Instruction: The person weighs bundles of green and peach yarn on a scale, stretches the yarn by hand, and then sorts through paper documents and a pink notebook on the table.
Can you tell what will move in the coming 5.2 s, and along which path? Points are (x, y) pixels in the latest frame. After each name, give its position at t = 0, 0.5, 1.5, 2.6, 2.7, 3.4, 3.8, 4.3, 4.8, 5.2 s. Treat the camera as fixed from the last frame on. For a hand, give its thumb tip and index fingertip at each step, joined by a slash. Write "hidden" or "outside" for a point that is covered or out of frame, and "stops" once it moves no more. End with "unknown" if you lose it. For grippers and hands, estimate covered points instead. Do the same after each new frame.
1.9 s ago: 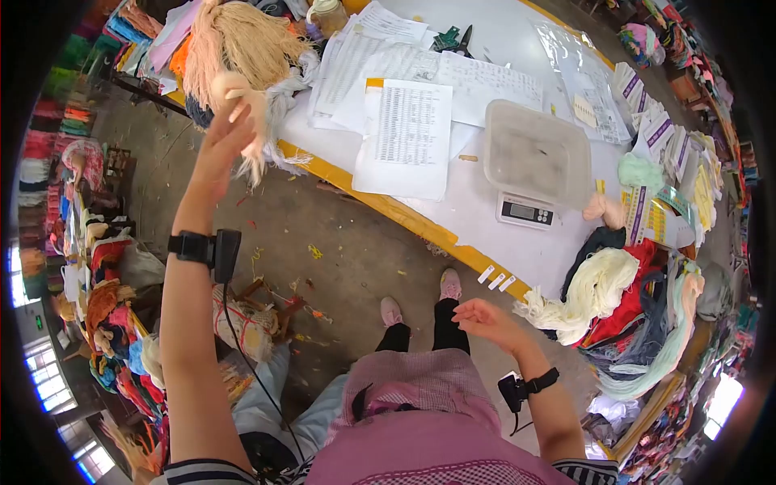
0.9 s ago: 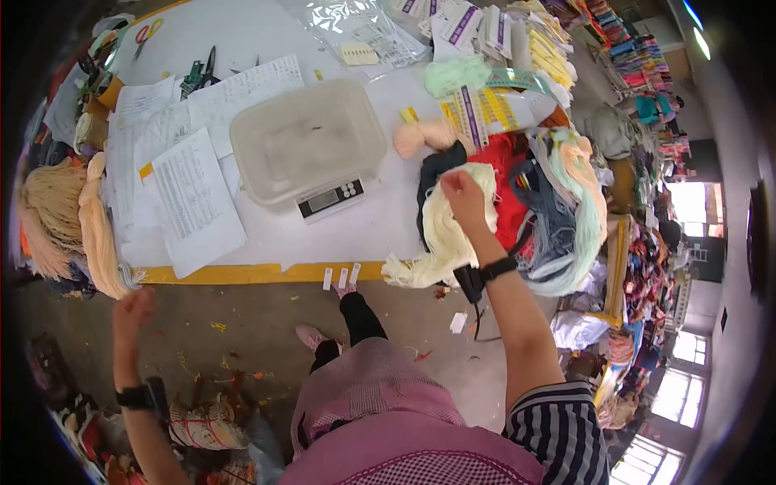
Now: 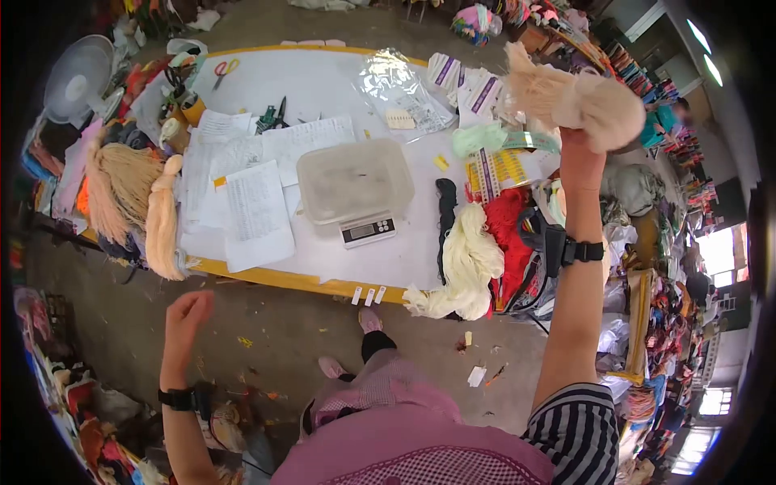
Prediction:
large pale peach yarn skein: (576, 101) (264, 343) (141, 414) (125, 437) (134, 421) (136, 412) (139, 398) (151, 395) (119, 441) (94, 419)
left hand: (201, 301)/(208, 300) (227, 357)/(238, 295) (126, 415)/(134, 412) (112, 437)/(71, 406) (144, 433)/(125, 397) (154, 413)/(143, 394) (131, 399)/(115, 382) (119, 402)/(116, 388) (138, 412)/(132, 399) (213, 391)/(224, 364)
right hand: (581, 117)/(583, 101) (282, 221)/(247, 232) (125, 387)/(92, 368) (108, 447)/(102, 425) (118, 446)/(107, 419) (107, 393)/(119, 398) (119, 416)/(134, 411) (141, 424)/(147, 408) (82, 419)/(91, 422) (72, 398)/(84, 408)

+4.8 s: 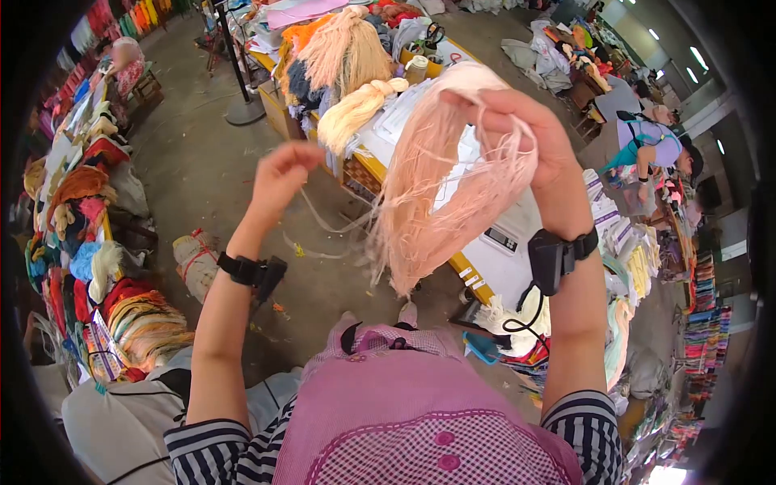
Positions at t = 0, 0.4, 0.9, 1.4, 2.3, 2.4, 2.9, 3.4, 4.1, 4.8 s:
large pale peach yarn skein: (451, 133) (475, 105) (458, 113) (398, 120) (408, 105) (411, 103) (447, 148) (410, 161) (417, 143) (437, 157)
left hand: (310, 167)/(319, 155) (405, 219)/(417, 215) (316, 235)/(305, 234) (414, 76)/(425, 60) (317, 144)/(343, 173) (345, 175)/(354, 166) (305, 137)/(315, 139) (207, 101)/(225, 100) (235, 258)/(241, 258) (414, 234)/(441, 195)
right hand: (491, 93)/(468, 100) (508, 87)/(526, 104) (489, 86)/(482, 95) (437, 173)/(427, 156) (429, 42)/(430, 83) (445, 43)/(449, 85) (488, 98)/(470, 133) (431, 133)/(407, 147) (465, 90)/(418, 84) (477, 99)/(397, 141)

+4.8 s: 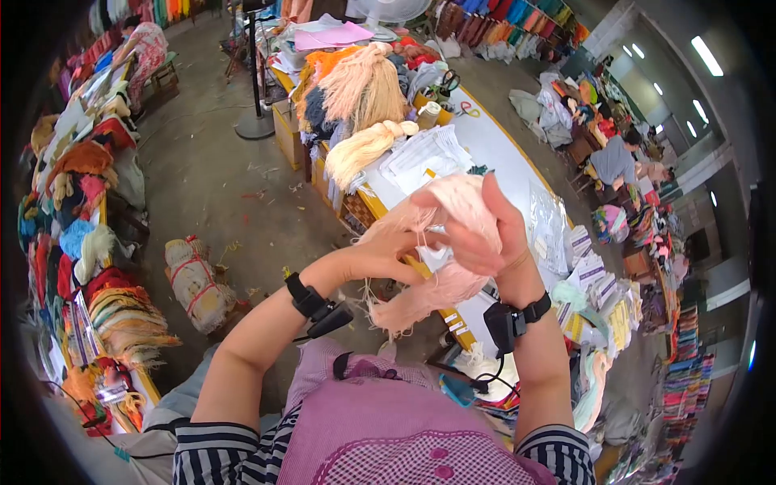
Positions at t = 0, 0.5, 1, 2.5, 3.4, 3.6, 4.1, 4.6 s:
large pale peach yarn skein: (451, 218) (397, 228) (412, 212) (450, 220) (406, 225) (398, 228) (379, 262) (354, 222)
left hand: (416, 281)/(444, 248) (420, 208)/(428, 178) (437, 197)/(426, 193) (467, 226)/(470, 213) (465, 219)/(468, 221) (451, 225)/(446, 227) (380, 257)/(388, 249) (298, 189)/(294, 198)
right hand: (494, 170)/(418, 199) (419, 243)/(404, 233) (418, 254)/(424, 221) (478, 235)/(471, 233) (465, 224)/(459, 228) (462, 224)/(455, 230) (501, 251)/(498, 243) (593, 177)/(595, 186)

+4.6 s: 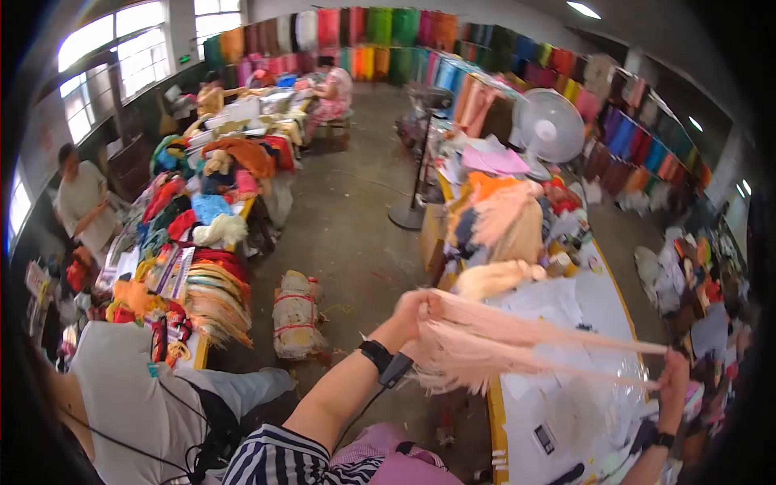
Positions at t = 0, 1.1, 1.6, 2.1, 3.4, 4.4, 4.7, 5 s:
large pale peach yarn skein: (467, 339) (520, 345) (509, 390) (535, 370) (402, 337) (456, 365) (481, 365) (482, 369)
small bundle of pale peach yarn: hidden hidden hidden hidden (623, 424) (634, 409) (600, 404) (583, 406)
left hand: (435, 296)/(429, 301) (537, 346)/(554, 325) (517, 323)/(538, 363) (556, 364)/(564, 353) (362, 262)/(361, 270) (435, 316)/(438, 316) (471, 334)/(474, 338) (480, 343)/(482, 353)
right hand: (671, 349)/(670, 359) (511, 355)/(520, 321) (527, 338)/(536, 358) (557, 379)/(556, 374) (710, 404)/(715, 395) (707, 379)/(704, 378) (642, 397)/(642, 398) (568, 431)/(584, 424)

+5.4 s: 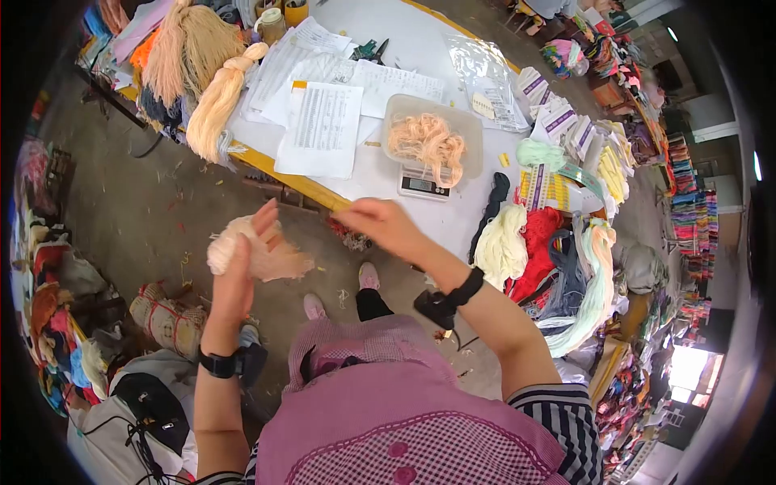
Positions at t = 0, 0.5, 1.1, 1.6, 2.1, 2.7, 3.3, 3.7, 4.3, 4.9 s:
large pale peach yarn skein: (255, 251) (255, 256) (277, 220) (329, 181) (332, 179) (284, 203) (195, 300) (185, 313) (216, 329) (225, 288)
small bundle of pale peach yarn: (428, 145) (428, 145) (426, 140) (393, 136) (397, 140) (422, 146) (548, 105) (530, 88) (449, 145) (439, 150)
left hand: (236, 230)/(264, 211) (272, 246)/(284, 214) (291, 205)/(305, 209) (365, 181)/(369, 182) (375, 181)/(373, 173) (291, 202)/(300, 192) (182, 285)/(187, 286) (168, 296)/(173, 295) (165, 324)/(166, 319) (169, 288)/(175, 286)
right hand: (346, 222)/(342, 218) (291, 253)/(286, 250) (432, 177)/(431, 180) (376, 185)/(379, 197) (381, 187)/(386, 196) (475, 112)/(472, 122) (677, 30)/(666, 31) (634, 52)/(619, 27) (483, 114)/(482, 119) (463, 199)/(469, 181)

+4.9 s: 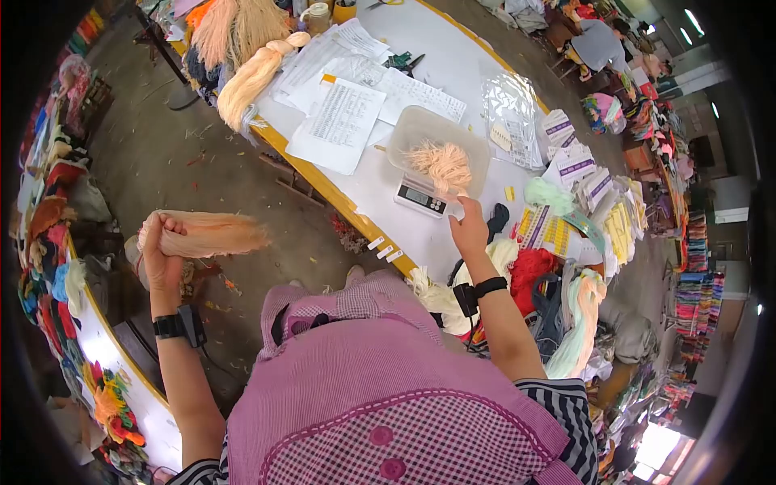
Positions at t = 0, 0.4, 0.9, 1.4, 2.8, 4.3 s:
large pale peach yarn skein: (204, 234) (230, 228) (216, 236) (211, 207) (223, 144) (296, 167)
left hand: (157, 218)/(163, 218) (168, 206)/(174, 207) (168, 211)/(176, 215) (127, 199)/(150, 156) (237, 162)/(253, 126) (298, 165)/(312, 124)
right hand: (451, 217)/(461, 200) (444, 224)/(454, 209) (431, 214)/(442, 200) (446, 177)/(455, 180) (277, 190)/(278, 184) (354, 214)/(350, 217)

